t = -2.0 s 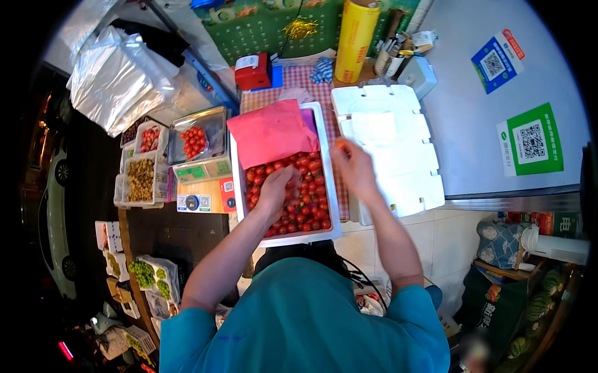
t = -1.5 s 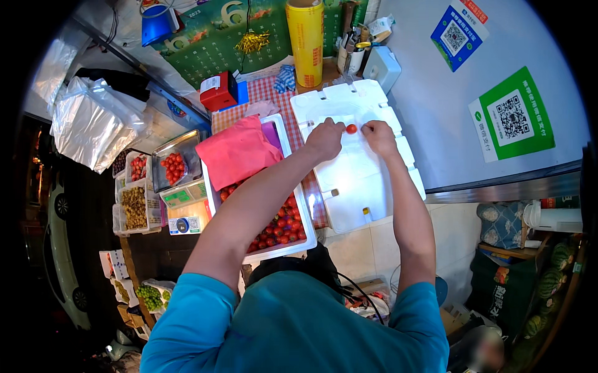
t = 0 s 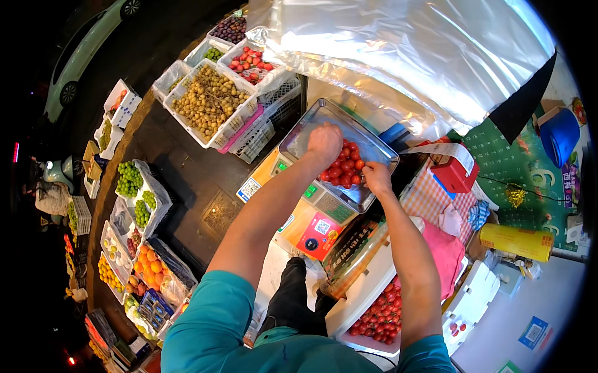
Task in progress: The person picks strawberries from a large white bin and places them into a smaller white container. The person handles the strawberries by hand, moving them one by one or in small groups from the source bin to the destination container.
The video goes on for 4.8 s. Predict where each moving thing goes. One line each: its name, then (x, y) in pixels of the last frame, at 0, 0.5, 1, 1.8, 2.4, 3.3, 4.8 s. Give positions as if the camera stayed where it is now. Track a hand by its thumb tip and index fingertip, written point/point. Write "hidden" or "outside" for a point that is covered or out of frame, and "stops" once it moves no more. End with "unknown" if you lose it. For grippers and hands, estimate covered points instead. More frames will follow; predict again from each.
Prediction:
clear plastic punnet of cherry tomatoes: (343, 165) (347, 165) (350, 169) (481, 277) (478, 301) (483, 310) (483, 310)
left hand: (338, 139)/(332, 136) (342, 152)/(336, 146) (329, 161)/(323, 162) (464, 261)/(460, 261) (474, 293)/(471, 294) (383, 307)/(385, 302) (398, 303)/(398, 294)
right hand: (364, 167)/(362, 169) (359, 170)/(359, 171) (368, 171)/(370, 173) (489, 271)/(484, 275) (482, 304)/(479, 304) (396, 304)/(399, 296) (413, 321)/(408, 316)

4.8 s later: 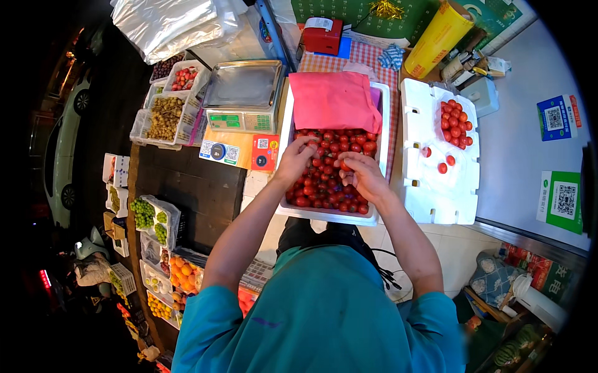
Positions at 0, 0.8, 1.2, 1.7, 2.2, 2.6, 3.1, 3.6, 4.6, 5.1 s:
handful of cherry tomatoes: (346, 166) (344, 174) (343, 178) (343, 175) (345, 171) (347, 168) (349, 164) (359, 177) (453, 171) (446, 172)
left hand: (316, 146)/(317, 142) (315, 176)/(313, 167) (328, 158)/(332, 153) (312, 159)/(301, 159) (327, 169)/(319, 157) (298, 166)/(308, 166) (299, 158)/(312, 161) (341, 152)/(345, 155) (436, 157)/(434, 156) (307, 176)/(307, 171)
right hand: (348, 158)/(340, 156) (326, 142)/(332, 140) (334, 156)/(330, 162) (331, 157)/(331, 163) (327, 151)/(322, 163) (333, 153)/(335, 146) (341, 147)/(337, 159) (362, 160)/(349, 162) (469, 170)/(460, 165) (394, 174)/(389, 168)

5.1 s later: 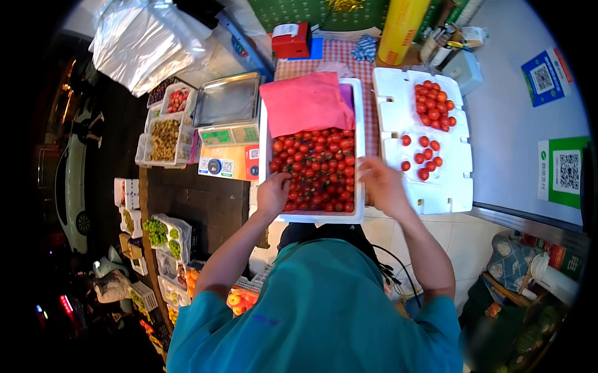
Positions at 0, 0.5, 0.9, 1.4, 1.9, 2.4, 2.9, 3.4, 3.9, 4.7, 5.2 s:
handful of cherry tomatoes: hidden hidden hidden hidden hidden hidden (332, 170) (331, 181) (321, 189) (317, 181) (319, 189)
left hand: (290, 181)/(289, 176) (311, 182)/(309, 172) (306, 192)/(304, 182) (294, 169)/(290, 161) (302, 182)/(302, 182) (290, 163)/(283, 160) (297, 161)/(296, 152) (295, 166)/(306, 166) (309, 172)/(316, 172) (302, 181)/(296, 167) (315, 181)/(312, 168)
right hand: (368, 168)/(365, 162) (308, 176)/(310, 178) (323, 169)/(320, 168) (304, 155)/(305, 159) (306, 171)/(311, 176) (310, 151)/(317, 148) (325, 155)/(314, 155) (329, 165)/(318, 168) (323, 169)/(318, 180) (313, 172)/(309, 176) (323, 168)/(314, 179)

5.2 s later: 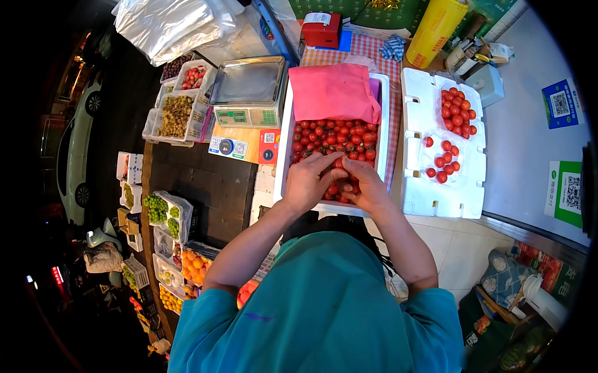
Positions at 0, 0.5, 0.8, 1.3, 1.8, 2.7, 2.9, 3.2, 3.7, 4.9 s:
handful of cherry tomatoes: (342, 177) (349, 181) (366, 175) (445, 175) hidden hidden hidden hidden hidden hidden
left hand: (339, 169)/(338, 156) (319, 152)/(322, 158) (315, 142)/(337, 150) (431, 150)/(430, 144) (308, 165)/(307, 161) (321, 162)/(318, 150) (323, 163)/(322, 151) (335, 163)/(333, 151) (329, 170)/(328, 161) (318, 174)/(317, 172)
right hand: (350, 157)/(338, 167) (353, 162)/(336, 169) (381, 154)/(358, 148) (471, 172)/(453, 161) (413, 180)/(405, 171) (326, 149)/(322, 158) (338, 151)/(332, 163) (344, 153)/(334, 166) (346, 166)/(339, 163) (339, 149)/(345, 147)

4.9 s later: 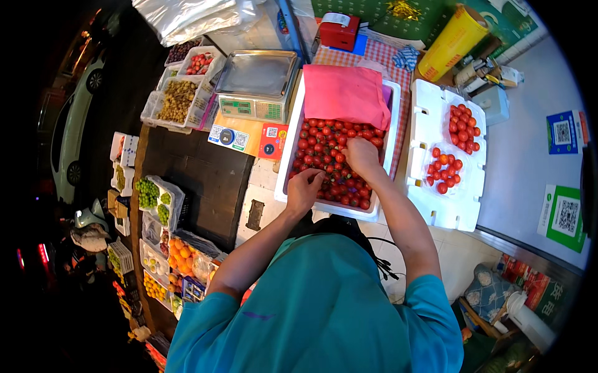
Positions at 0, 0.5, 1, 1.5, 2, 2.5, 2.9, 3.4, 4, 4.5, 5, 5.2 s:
handful of cherry tomatoes: hidden hidden hidden hidden hidden hidden (352, 171) hidden hidden (385, 187) (468, 181) hidden
left hand: (322, 174)/(321, 172) (335, 166)/(334, 156) (312, 160)/(321, 167) (323, 162)/(331, 160) (320, 158)/(329, 166) (310, 163)/(315, 165) (328, 169)/(331, 164) (339, 171)/(342, 165) (332, 163)/(339, 167) (352, 156)/(356, 161) (440, 160)/(438, 151) (345, 152)/(346, 149)
right hand: (344, 151)/(349, 150) (342, 160)/(340, 157) (348, 153)/(356, 152) (335, 158)/(330, 170) (337, 164)/(330, 168) (359, 164)/(358, 157) (352, 155)/(340, 154) (343, 158)/(336, 159) (345, 164)/(344, 158) (390, 169)/(379, 174) (480, 185)/(473, 175) (447, 196)/(440, 189)

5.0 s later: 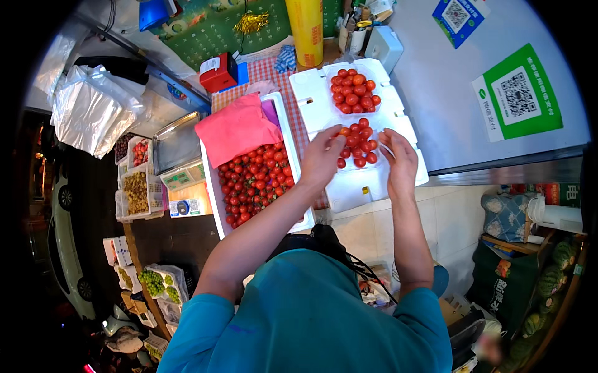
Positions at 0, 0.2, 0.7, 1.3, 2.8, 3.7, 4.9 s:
left hand: (337, 139)/(336, 130) (254, 180)/(256, 176) (255, 204)/(253, 200) (245, 204)/(242, 194) (248, 196)/(254, 192) (252, 204)/(253, 206) (235, 204)/(232, 195)
right hand: (396, 137)/(385, 131) (363, 169)/(354, 165) (266, 190)/(268, 184) (266, 180)/(269, 172) (262, 189)/(258, 186) (260, 177)/(265, 170) (241, 189)/(245, 187)

